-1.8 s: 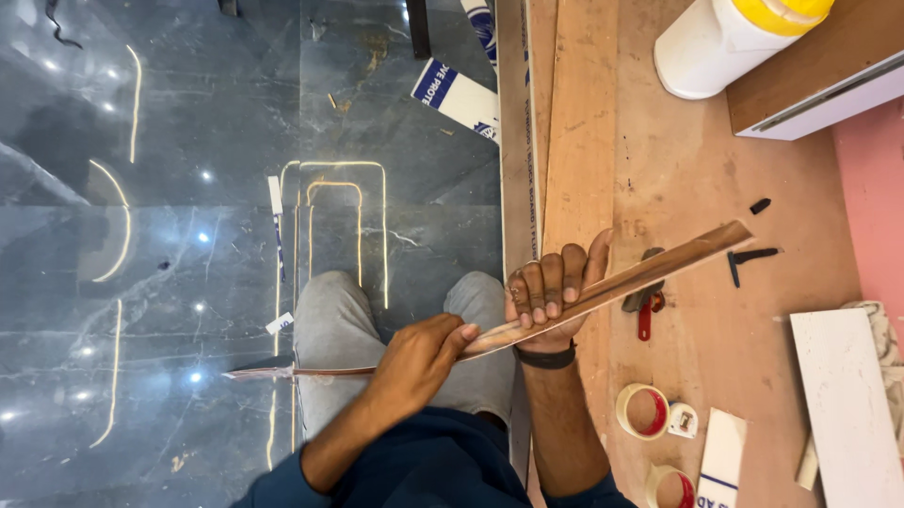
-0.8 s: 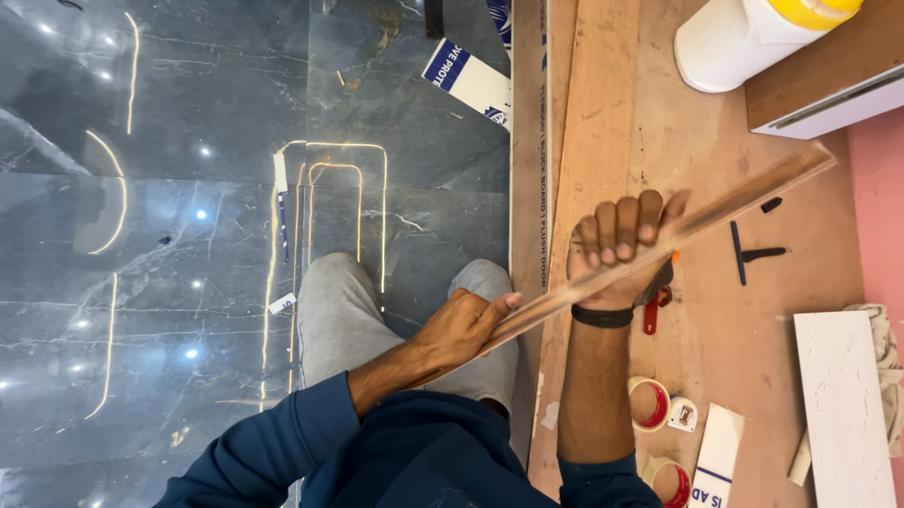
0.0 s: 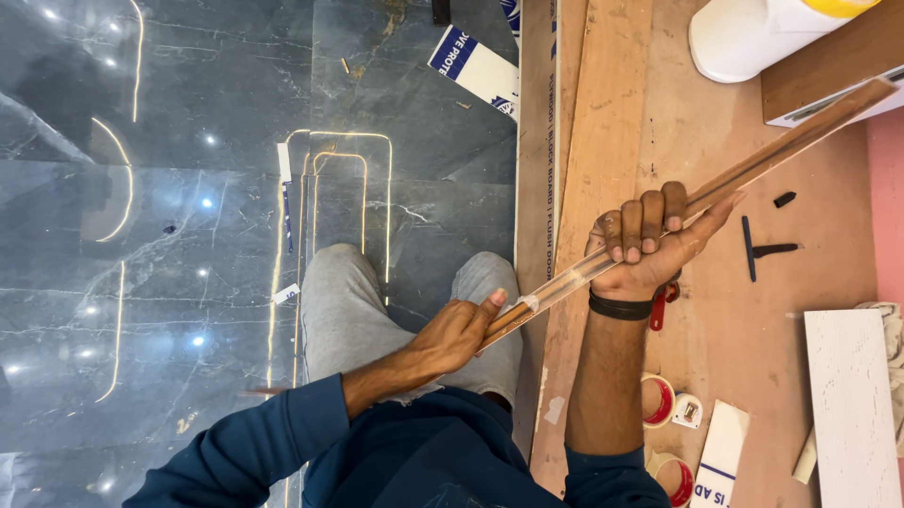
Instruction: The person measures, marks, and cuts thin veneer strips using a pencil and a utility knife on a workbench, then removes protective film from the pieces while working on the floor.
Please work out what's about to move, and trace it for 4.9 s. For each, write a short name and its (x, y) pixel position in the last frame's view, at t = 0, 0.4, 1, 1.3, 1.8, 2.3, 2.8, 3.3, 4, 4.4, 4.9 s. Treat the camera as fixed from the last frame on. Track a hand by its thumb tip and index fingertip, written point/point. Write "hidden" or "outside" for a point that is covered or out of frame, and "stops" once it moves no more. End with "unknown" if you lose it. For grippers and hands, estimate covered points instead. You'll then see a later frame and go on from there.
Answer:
thin veneer strip with salmon-colored backing: (600, 262) (646, 262) (700, 271) (697, 258) (529, 195) (565, 181) (466, 291) (442, 289) (419, 270) (403, 252) (387, 214)
thin brown wood-grain veneer strip: (600, 267) (646, 267) (700, 275) (697, 262) (541, 199) (581, 178) (471, 291) (447, 287) (425, 268) (409, 250) (392, 211)
left hand: (500, 295)/(471, 355) (481, 311)/(470, 358) (509, 307)/(489, 346) (485, 297)/(484, 349) (484, 251)/(485, 243) (558, 189)/(567, 154) (474, 312)/(485, 321) (454, 316)/(464, 321) (436, 300)/(449, 308) (426, 298)/(446, 305) (412, 266)/(433, 268)
right hand: (745, 207)/(671, 235) (848, 208)/(767, 222) outside/(862, 249) outside/(885, 214) (485, 293)/(476, 256) (571, 235)/(537, 240) (485, 341)/(473, 343) (470, 346)/(459, 349) (462, 353)/(453, 337) (457, 346)/(445, 352) (467, 344)/(455, 349)

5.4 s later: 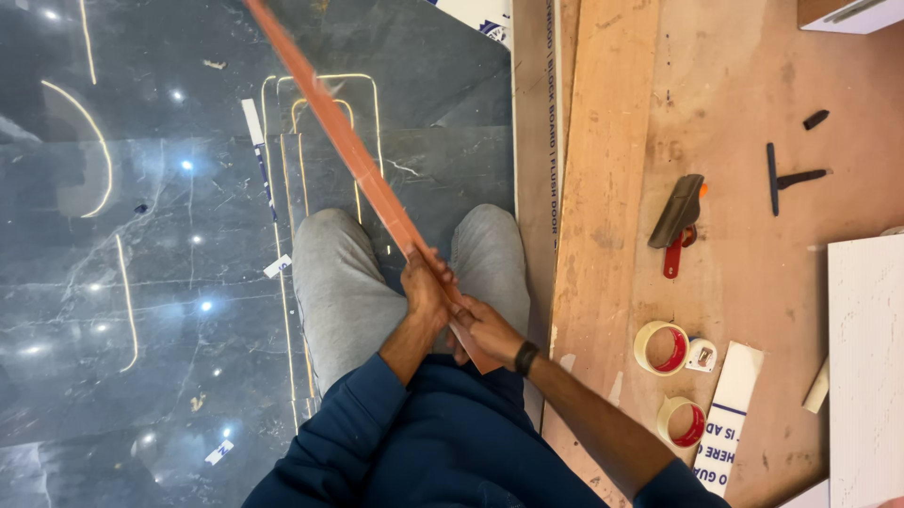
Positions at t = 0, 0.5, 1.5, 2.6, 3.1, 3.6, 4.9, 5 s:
thin veneer strip with salmon-colored backing: (367, 176) (351, 173) (380, 161) (371, 129) (246, 217) (248, 148) (392, 146) (389, 132)
thin brown wood-grain veneer strip: (371, 174) (358, 171) (384, 161) (381, 133) hidden hidden (398, 215) (396, 217)
left hand: (406, 245)/(434, 253) (414, 253)/(437, 270) (423, 264)/(443, 269) (379, 296)/(379, 300) (161, 390)/(165, 401) (276, 310)/(295, 309) (429, 313)/(414, 303) (422, 304)/(413, 297)
right hand: (457, 304)/(445, 311) (454, 305)/(443, 314) (465, 330)/(455, 337) (531, 256)/(508, 260) unknown

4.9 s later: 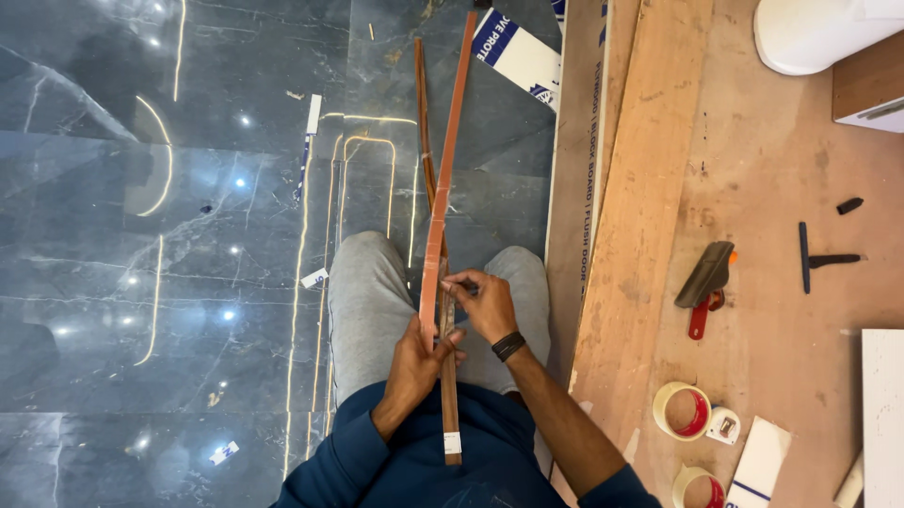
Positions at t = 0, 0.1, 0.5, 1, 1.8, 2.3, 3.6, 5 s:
thin veneer strip with salmon-colored backing: (445, 176) (444, 164) (435, 154) (388, 141) (339, 142) (279, 154) (270, 71) (417, 111)
thin brown wood-grain veneer strip: (439, 240) (438, 241) (434, 221) (376, 186) (353, 208) (336, 218) (371, 221) (342, 263)
narrow piece of clear protective film: (449, 289) (446, 297) (487, 426) (809, 400) (650, 314) (638, 309) (640, 323) (640, 323)
left hand: (457, 335)/(443, 324) (451, 325)/(443, 318) (446, 293)/(437, 293) (430, 257)/(420, 247) (397, 241)/(378, 226) (365, 228)/(338, 211) (373, 208)/(348, 190) (247, 274)/(265, 254)
right hand: (443, 291)/(447, 275) (447, 295)/(449, 288) (532, 434)/(532, 440) (842, 440)/(843, 441) (536, 389)/(533, 380) (681, 366)/(699, 351) (554, 336)/(546, 313) unknown

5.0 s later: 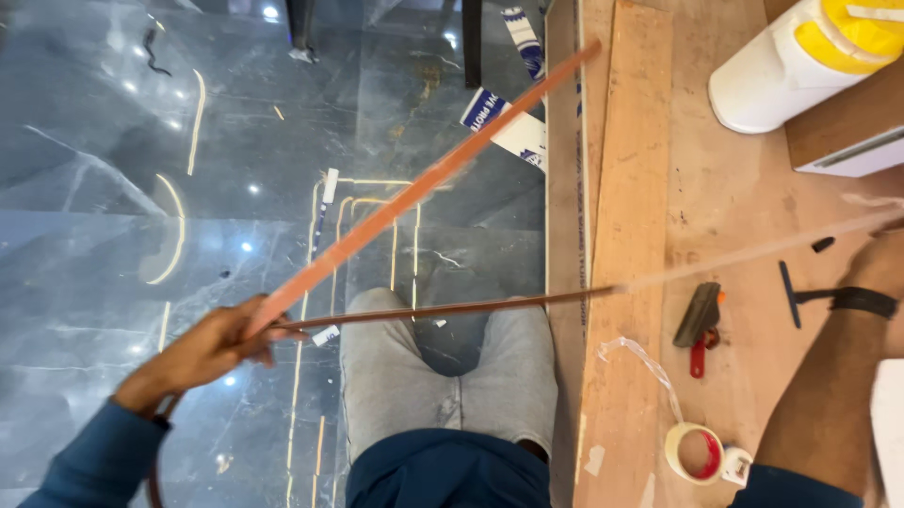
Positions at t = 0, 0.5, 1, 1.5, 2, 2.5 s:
thin veneer strip with salmon-colored backing: (424, 183) (230, 192) (333, 221) (339, 235) (394, 290) (417, 308)
thin brown wood-grain veneer strip: (360, 317) (253, 280) (354, 285) (412, 271) (360, 322) (289, 351)
long piece of clear protective film: hidden (699, 252) (422, 358) (485, 341) (551, 324) (560, 357)
left hand: (275, 331)/(291, 313) (221, 314)/(223, 296) (342, 315)/(361, 302) (393, 309)/(403, 300) (327, 328)/(328, 338) (363, 307)/(369, 296)

